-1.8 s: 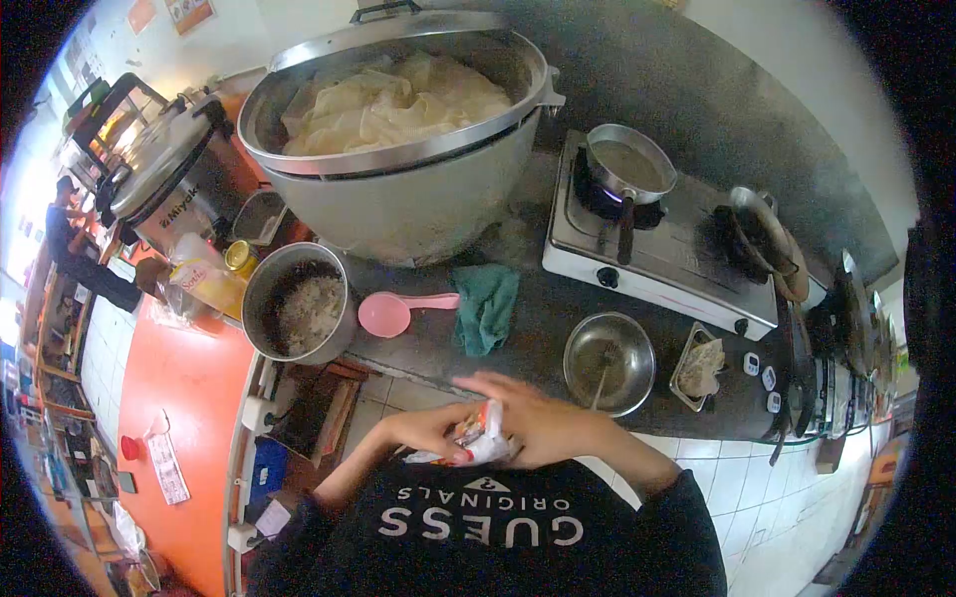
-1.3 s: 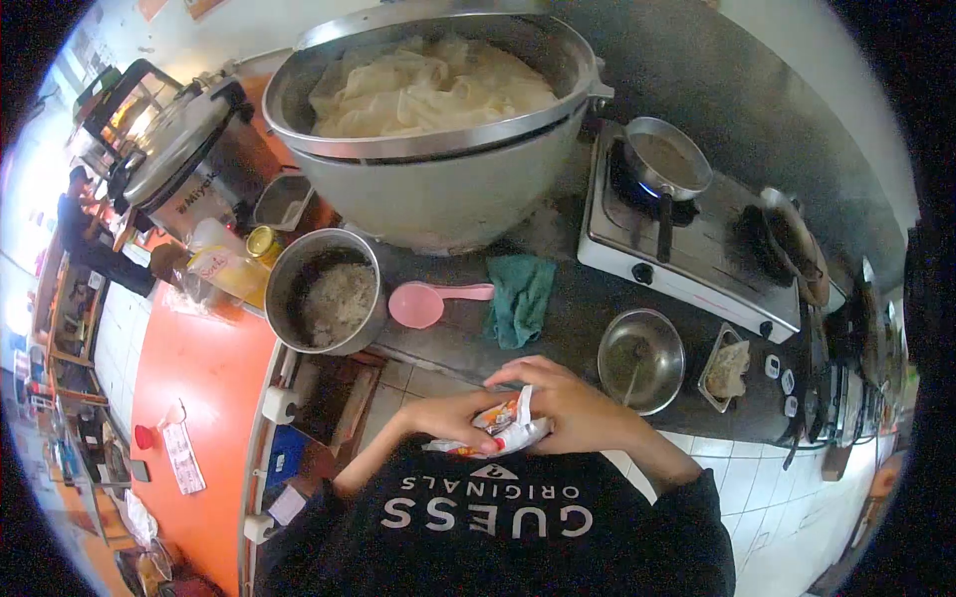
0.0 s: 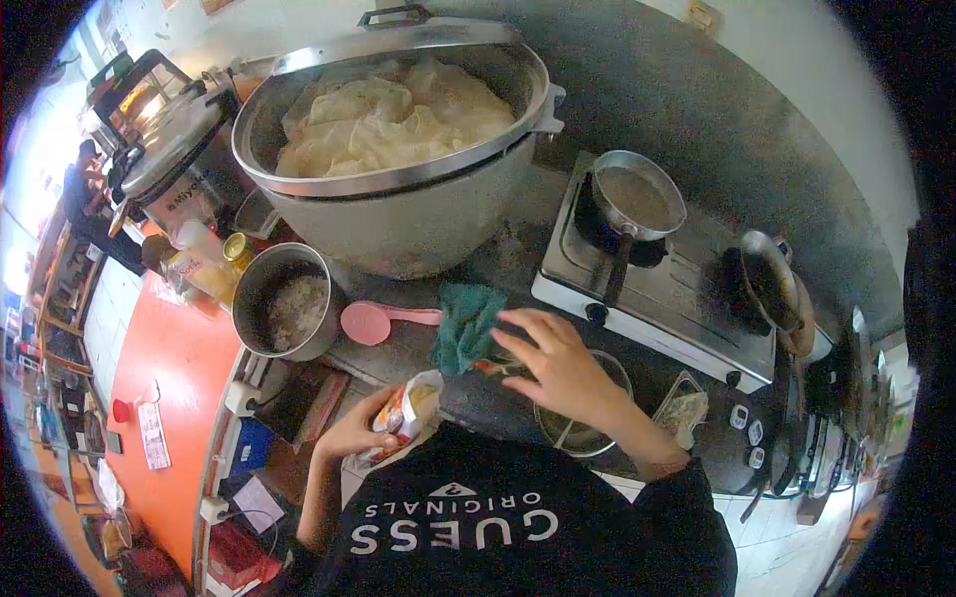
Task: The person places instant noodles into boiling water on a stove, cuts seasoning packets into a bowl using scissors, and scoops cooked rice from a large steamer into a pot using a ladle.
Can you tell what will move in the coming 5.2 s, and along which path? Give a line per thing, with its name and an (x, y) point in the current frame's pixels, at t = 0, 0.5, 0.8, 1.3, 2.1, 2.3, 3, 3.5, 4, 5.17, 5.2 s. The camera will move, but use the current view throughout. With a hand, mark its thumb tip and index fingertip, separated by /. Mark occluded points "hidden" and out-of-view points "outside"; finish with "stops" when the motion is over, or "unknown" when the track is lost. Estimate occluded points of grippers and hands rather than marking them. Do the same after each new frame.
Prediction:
white instant noodle wrapper: (403, 418) (476, 371) (610, 244) (642, 176) (696, 235) (692, 394) (539, 486) hidden hidden hidden hidden
yellow instant noodle block: (423, 398) (456, 358) (534, 283) (619, 196) (638, 196) stops
orange and black sauce sachet: (487, 366) (504, 384) (513, 394) stops
small steel tray with plastic bag: (681, 412) (681, 412) (681, 412) (681, 412) (681, 412) (681, 412) (681, 412) (681, 412) (678, 417) (738, 456) (738, 456)
metal fork: (566, 430) (566, 430) (566, 430) (566, 430) (566, 430) (566, 430) (566, 430) (566, 430) (566, 430) (611, 423) (617, 419)
left hand: (402, 448)/(404, 386) (499, 436)/(468, 314) (543, 417)/(474, 283) (500, 439)/(454, 341) (479, 446)/(488, 391) (469, 456)/(490, 422) (466, 476)/(486, 457) (472, 454)/(484, 438) (513, 401)/(521, 384) (573, 408)/(568, 389) (581, 414)/(576, 397)
right hand: (509, 378)/(499, 351) (534, 328)/(502, 340) (665, 244)/(636, 233) (657, 140)/(667, 143) (731, 254)/(716, 247) (682, 430)/(713, 409) (560, 499)/(545, 498) (561, 487)/(565, 485) (683, 427)/(685, 424) (694, 441)/(704, 419) (690, 441)/(701, 419)

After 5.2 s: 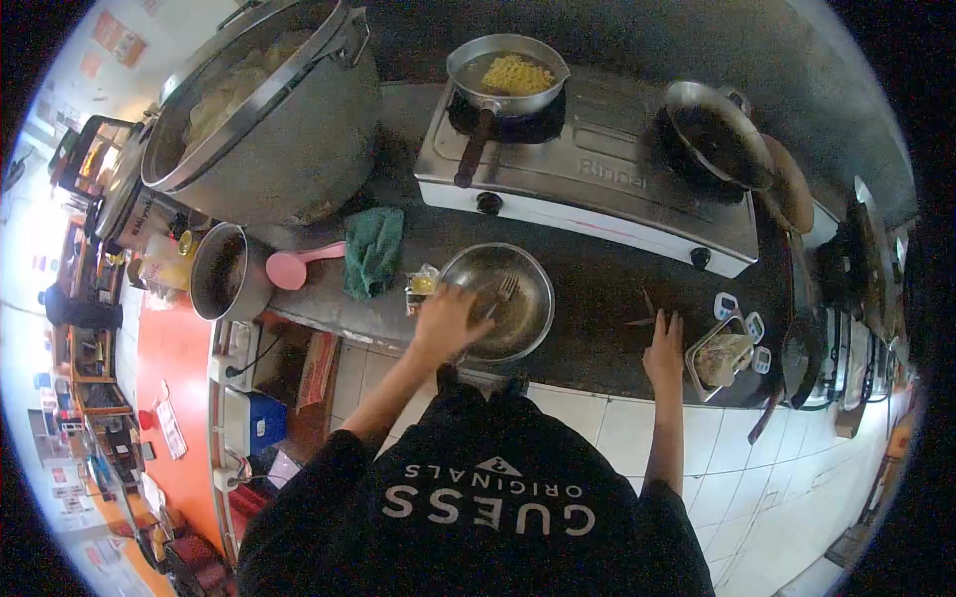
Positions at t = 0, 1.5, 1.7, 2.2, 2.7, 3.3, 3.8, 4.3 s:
orange and black sauce sachet: (414, 304) (407, 297) (404, 291) (537, 359) (498, 305) (480, 296) stops
metal fork: (490, 312) (600, 316) stops
black-handled scissors: (651, 315) (648, 338) (647, 353) (600, 329) (566, 326) (536, 352) (543, 357) (539, 344)
left hand: (479, 315)/(472, 296) (416, 293)/(401, 284) (415, 289)/(406, 267) (534, 354)/(535, 308) (508, 319)/(495, 283) (507, 315)/(481, 277) (503, 316)/(478, 278) (508, 315)/(488, 277)
right hand: (654, 341)/(662, 311) (649, 370)/(659, 350) (643, 378)/(652, 359) (558, 358)/(578, 332) (531, 345)/(556, 324) (524, 399)/(547, 361) (534, 394)/(564, 368) (536, 372)/(553, 346)

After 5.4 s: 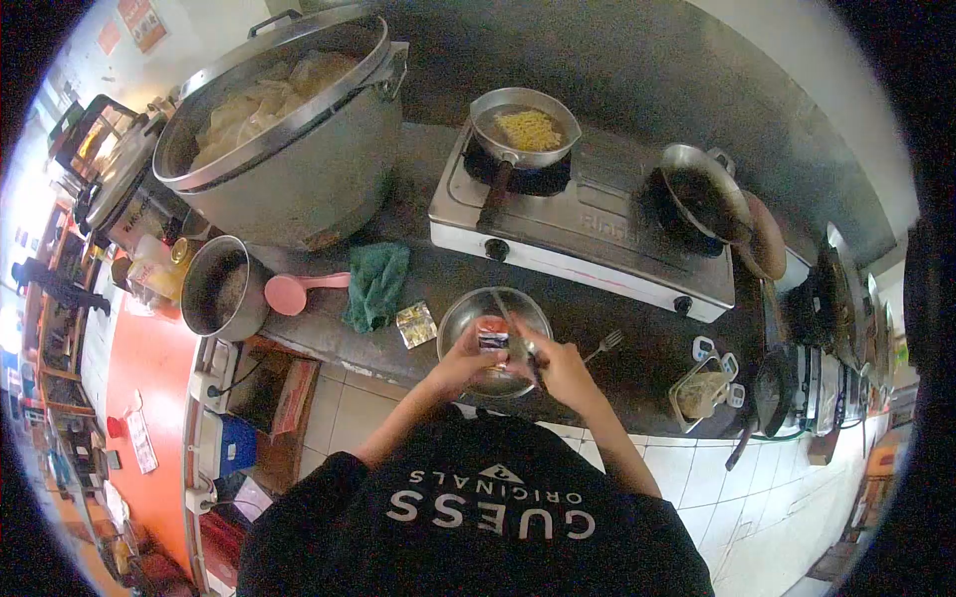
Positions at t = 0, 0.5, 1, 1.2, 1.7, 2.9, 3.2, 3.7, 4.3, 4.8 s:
orange and black sauce sachet: (493, 336) (488, 334) (494, 336) (492, 340) (503, 329) (535, 327) (564, 372) hidden hidden hidden
silver foil seasoning sachet: (415, 324) (415, 324) (415, 324) (415, 324) (415, 324) (415, 324) (415, 324) (418, 327) (420, 328) (405, 296)
black-handled scissors: (518, 334) (566, 309) (566, 307) (566, 307) (566, 307) (566, 307) (566, 307) (566, 307) (566, 307) (561, 315)
left hand: (504, 356)/(501, 323) (481, 342)/(493, 322) (477, 325)/(482, 318) (483, 332)/(487, 323) (489, 334)/(493, 324) (462, 281)/(469, 272) (428, 317)/(437, 300) (417, 334)/(425, 301) (419, 327)/(423, 301) (399, 302)/(394, 285)
right hand: (518, 369)/(518, 320) (574, 333)/(581, 303) (507, 347)/(505, 335) (500, 347)/(500, 340) (505, 327)/(509, 316) (520, 327)/(524, 327) (561, 371)/(558, 368) (528, 436)/(528, 438) (588, 375)/(591, 371) (574, 330)/(573, 319)

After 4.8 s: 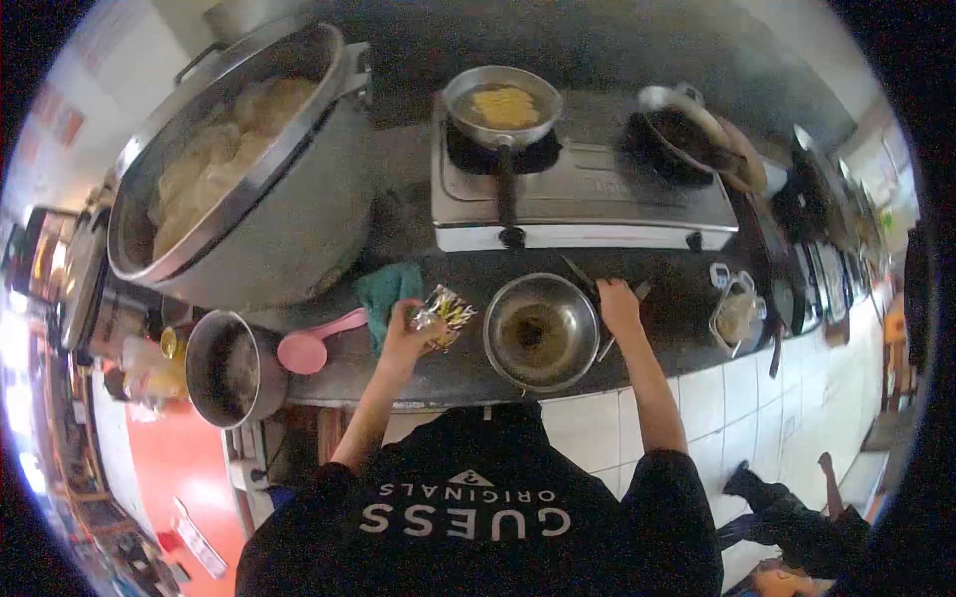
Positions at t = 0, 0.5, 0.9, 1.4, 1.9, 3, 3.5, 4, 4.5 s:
silver foil seasoning sachet: (444, 316) (462, 324) (460, 323) (454, 299) (481, 293) (532, 312) (536, 318) (534, 307) (548, 315)
black-handled scissors: (589, 284) (564, 319) (539, 305) (507, 355) (526, 355) (549, 338) (549, 335) (549, 335) (558, 338)
left hand: (439, 324)/(425, 308) (477, 341)/(468, 298) (463, 313)/(458, 285) (478, 304)/(459, 283) (498, 300)/(481, 277) (541, 327)/(527, 294) (542, 335)/(530, 302) (530, 328)/(527, 291) (530, 314)/(541, 299)
right hand: (607, 295)/(602, 284) (548, 358)/(566, 324) (505, 333)/(524, 311) (486, 379)/(505, 357) (505, 371)/(524, 365) (530, 359)/(563, 313) (531, 351)/(565, 310) (532, 346)/(559, 311) (538, 351)/(559, 317)

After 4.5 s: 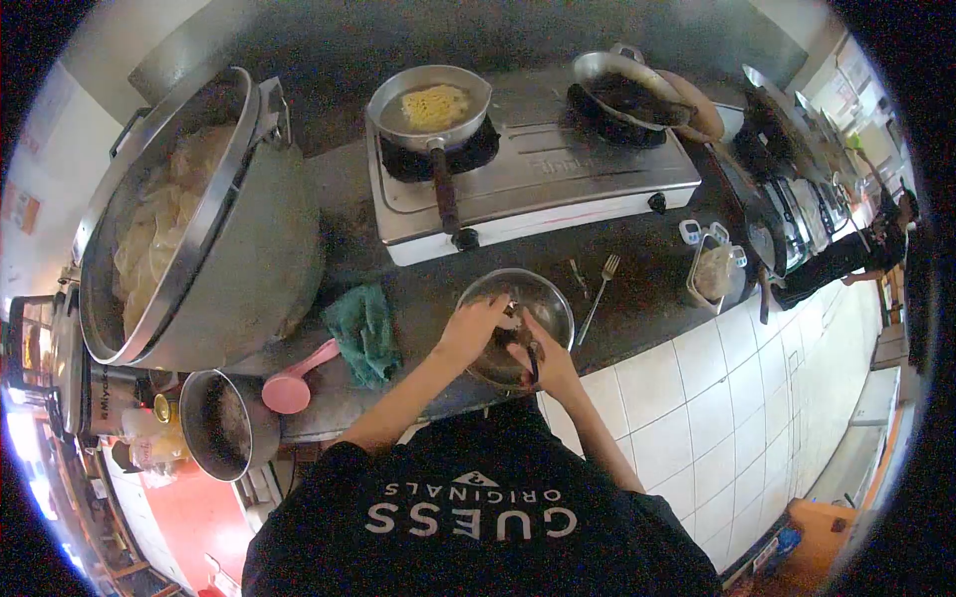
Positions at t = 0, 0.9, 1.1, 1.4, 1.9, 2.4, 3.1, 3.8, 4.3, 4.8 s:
black-handled scissors: (526, 336) (528, 335) (527, 337) (515, 353) (521, 358) (627, 300) stops
left hand: (495, 314)/(504, 297) (502, 315)/(502, 309) (504, 315)/(502, 309) (506, 312)/(501, 302) (502, 309)/(490, 288) (496, 306)/(493, 296) (491, 304)/(484, 291) stops
right hand: (508, 352)/(524, 313) (513, 349)/(530, 313) (512, 352)/(532, 314) (502, 358)/(523, 317) (510, 383)/(540, 334) (634, 315)/(648, 303) (584, 279)/(585, 280) (577, 296)/(578, 286) (586, 291)/(588, 287) (575, 281)/(575, 277)

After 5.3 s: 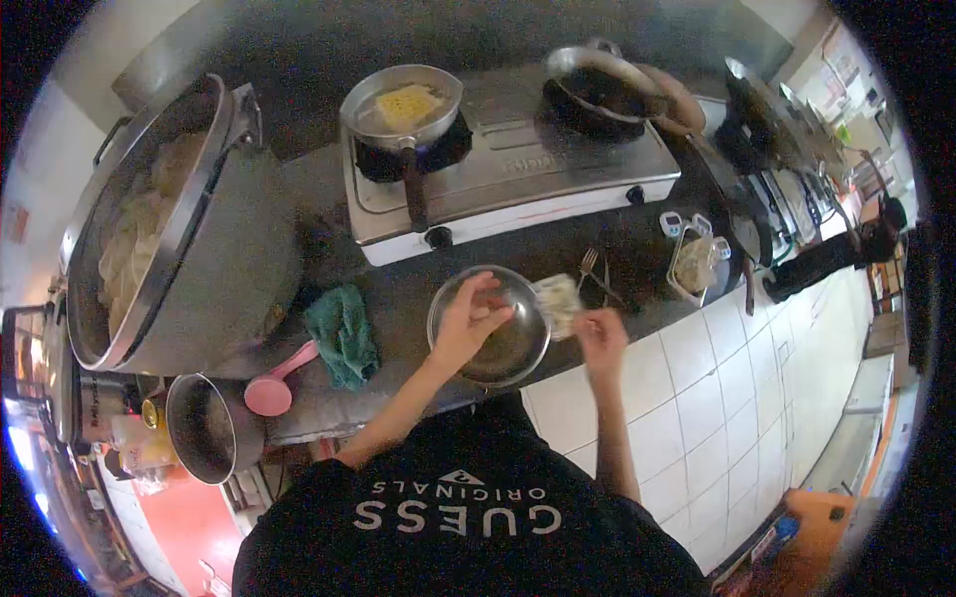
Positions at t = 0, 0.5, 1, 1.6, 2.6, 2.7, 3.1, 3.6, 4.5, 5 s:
silver foil seasoning sachet: (557, 304) (570, 399) hidden hidden hidden hidden hidden hidden hidden hidden
metal fork: (580, 284) (580, 284) (580, 284) (580, 284) (580, 284) (580, 284) (580, 284) (580, 284) (573, 290) (531, 155)
left hand: (500, 307)/(490, 277) (419, 369)/(415, 360) (481, 422)/(493, 395) (484, 402)/(493, 383) (492, 424)/(503, 411) (477, 440)/(486, 430) (451, 452)/(453, 445) (455, 450)/(459, 438) (352, 426)/(357, 421) (325, 408)/(347, 406)
right hand: (581, 322)/(583, 321) (577, 401)/(584, 398) (541, 371)/(539, 367) (513, 407)/(504, 407) (535, 397)/(533, 397) (533, 390)/(536, 391) (532, 368)/(534, 366) (523, 403)/(519, 407) (570, 288)/(579, 292) (565, 182)/(561, 175)

